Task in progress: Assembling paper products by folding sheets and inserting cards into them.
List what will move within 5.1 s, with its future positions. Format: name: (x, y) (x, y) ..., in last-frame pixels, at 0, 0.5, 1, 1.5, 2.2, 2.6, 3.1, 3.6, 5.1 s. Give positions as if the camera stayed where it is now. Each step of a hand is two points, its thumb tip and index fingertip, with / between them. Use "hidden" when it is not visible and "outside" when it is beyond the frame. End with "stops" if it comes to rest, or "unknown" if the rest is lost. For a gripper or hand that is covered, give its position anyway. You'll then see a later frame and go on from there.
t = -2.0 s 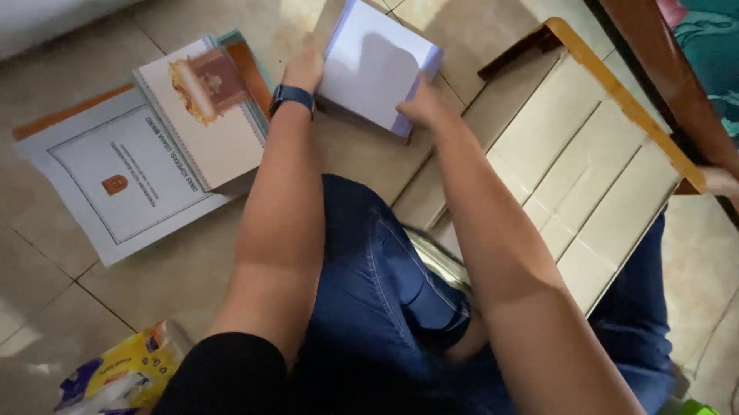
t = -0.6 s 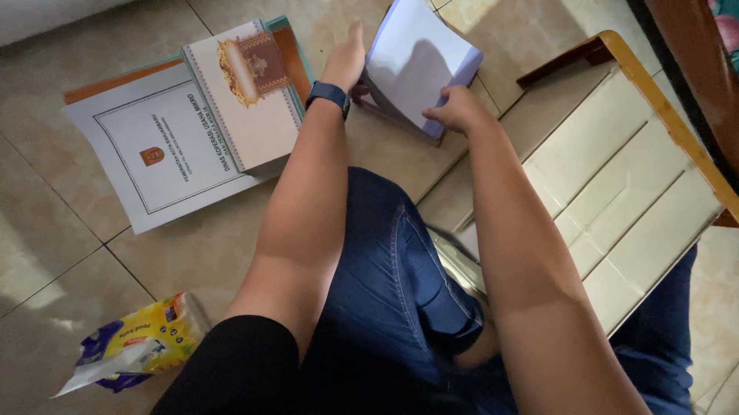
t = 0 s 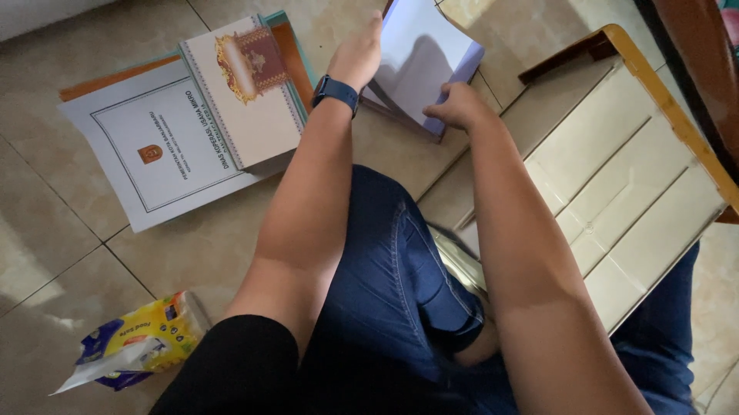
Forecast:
stack of lavender paper sheets: (425, 63) (438, 61) (430, 79) (459, 56) (642, 251) (619, 261) (627, 253) (595, 253) (625, 325)
left hand: (375, 38)/(377, 13) (404, 20)/(420, 61) (414, 35)/(400, 55) (419, 51)/(419, 22) (596, 238)/(589, 190) (588, 266)/(597, 221) (577, 244)/(565, 207) (582, 241)/(547, 203) (647, 313)/(625, 272)
right hand: (429, 115)/(442, 100) (446, 107)/(443, 110) (447, 114)/(448, 109) (474, 75)/(501, 68) (634, 285)/(674, 276) (615, 307)/(629, 292) (605, 289)/(617, 285) (620, 280)/(619, 270) (676, 385)/(701, 351)

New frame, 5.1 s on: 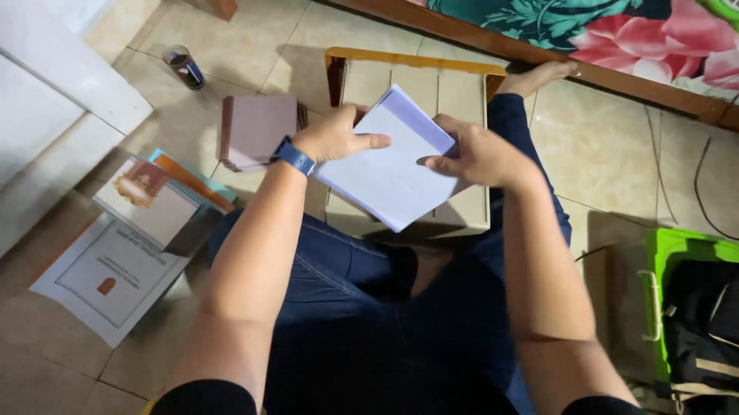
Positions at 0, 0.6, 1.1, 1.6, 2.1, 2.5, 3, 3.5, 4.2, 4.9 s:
stack of lavender paper sheets: (390, 159) (402, 132) (410, 169) (404, 160) (401, 168) (400, 169) (403, 170) (398, 174) stops
left hand: (388, 144)/(376, 136) (364, 157)/(346, 153) (387, 182)/(359, 151) (384, 156)/(362, 149) (407, 187)/(407, 159) (406, 187)/(404, 155) (394, 179)/(397, 165) (400, 182)/(401, 166) (398, 180)/(399, 168) (402, 176)/(399, 172)
right hand: (429, 167)/(431, 144) (436, 152)/(446, 154) (436, 183)/(452, 168) (431, 168)/(448, 145) (433, 168)/(447, 157) (430, 185)/(455, 159) (414, 193)/(410, 171) (444, 180)/(454, 158) (417, 192)/(423, 172) (426, 181)/(423, 159)

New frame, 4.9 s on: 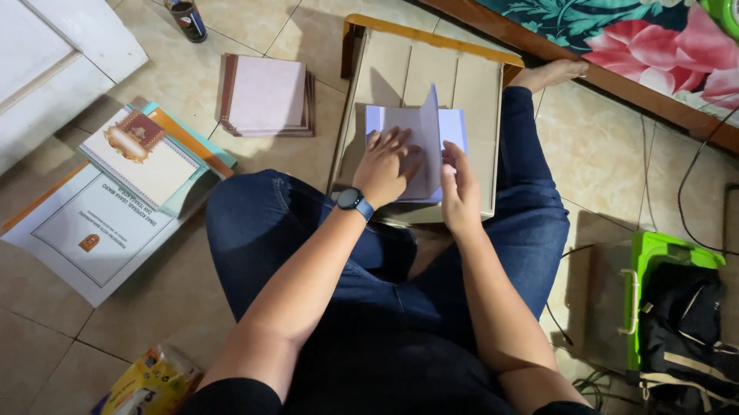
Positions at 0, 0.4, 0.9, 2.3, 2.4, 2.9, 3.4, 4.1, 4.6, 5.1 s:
lavender sheet with gold ornament: (427, 146) (416, 148) (414, 148) (394, 152) (395, 151) (395, 150) (397, 154) (396, 160) (396, 154) (394, 153)
left hand: (422, 160)/(417, 156) (425, 157)/(416, 162) (403, 157)/(395, 119) (400, 150)/(402, 123) (400, 150)/(401, 123) (400, 150)/(401, 122) (393, 152)/(401, 120) (362, 140)/(349, 120) (382, 162)/(366, 170) (376, 162)/(365, 163)
right hand: (447, 167)/(446, 144) (414, 178)/(428, 151) (474, 169)/(484, 140) (414, 160)/(412, 130) (414, 180)/(413, 148) (408, 162)/(410, 133) (416, 176)/(432, 152) (465, 163)/(476, 155) (460, 155)/(467, 154) (455, 165)/(464, 149)

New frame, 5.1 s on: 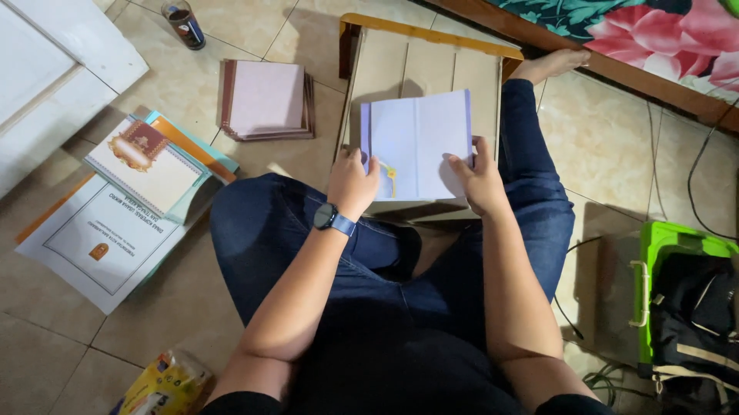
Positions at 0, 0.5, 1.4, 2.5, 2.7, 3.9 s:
stack of lavender paper sheets: (416, 148) (380, 154) (382, 160) (388, 156) stops
lavender sheet with gold ornament: (391, 149) (360, 156) (365, 157) (475, 99) stops
left hand: (373, 159)/(363, 160) (344, 160)/(316, 138) (359, 152)/(327, 142) (404, 175)/(390, 140) stops
right hand: (453, 159)/(461, 142) (416, 157)/(423, 145) (397, 183)/(405, 157) (481, 127)/(490, 110) (484, 129)/(483, 118) (441, 130)/(477, 134)

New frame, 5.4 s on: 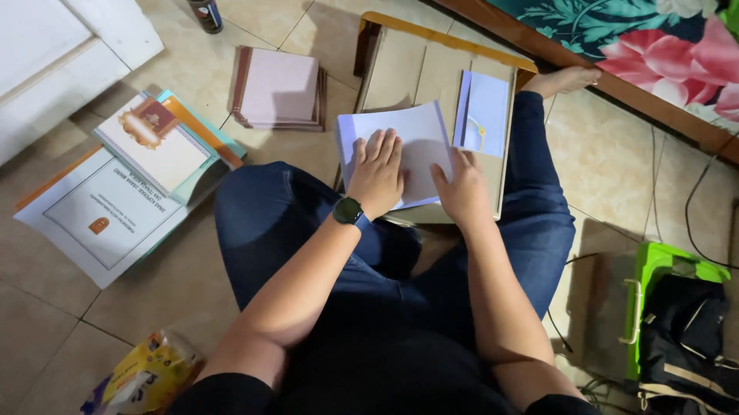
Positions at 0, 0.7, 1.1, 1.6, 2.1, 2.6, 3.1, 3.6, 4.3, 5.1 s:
stack of lavender paper sheets: (395, 159) (387, 159) (374, 159) (375, 158) (379, 159) (389, 163) (402, 163) (409, 153) (412, 158) (400, 162)
lavender sheet with gold ornament: (413, 152) (373, 156) (372, 159) (371, 158) (375, 160) (373, 162) (374, 162) (402, 146) (440, 151) (444, 136)
left hand: (403, 172)/(397, 139) (391, 142)/(393, 115) (388, 147)/(382, 117) (384, 146)/(376, 116) (383, 146)/(376, 114) (383, 148)/(377, 118) (385, 148)/(380, 119) (408, 149)/(393, 110) (418, 158)/(417, 134) (423, 154)/(411, 155)
right hand: (432, 169)/(447, 150) (399, 184)/(393, 169) (398, 168)/(387, 136) (399, 166)/(393, 136) (393, 138)/(384, 108) (402, 191)/(396, 158) (397, 191)/(412, 174) (427, 171)/(429, 168) (468, 176)/(468, 176) (465, 167)/(463, 167)

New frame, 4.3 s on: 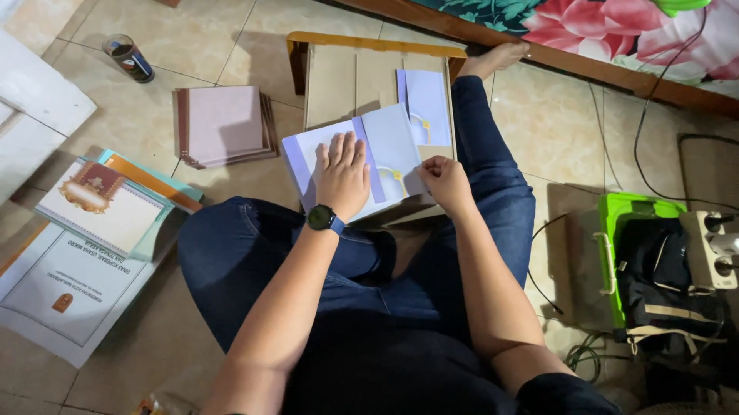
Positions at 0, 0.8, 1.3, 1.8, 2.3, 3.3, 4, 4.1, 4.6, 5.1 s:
lavender sheet with gold ornament: (390, 153) (387, 139) (378, 139) (385, 142) (386, 141) (470, 110) (378, 139) (379, 140) (436, 99) (426, 108)
left hand: (368, 165)/(362, 142) (372, 160)/(361, 163) (350, 155)/(341, 130) (354, 156)/(351, 142) (354, 156)/(352, 134) (341, 149)/(337, 142) (353, 153)/(347, 134) (353, 156)/(348, 138) (354, 159)/(358, 146) (353, 160)/(359, 149)
right hand: (422, 172)/(422, 172) (414, 165)/(412, 165) (403, 175)/(403, 166) (402, 175)/(404, 165) (395, 176)/(398, 161) (467, 144)/(469, 142) (395, 164)/(411, 132) (397, 162)/(409, 137) (457, 119)/(461, 95) (442, 125)/(452, 105)

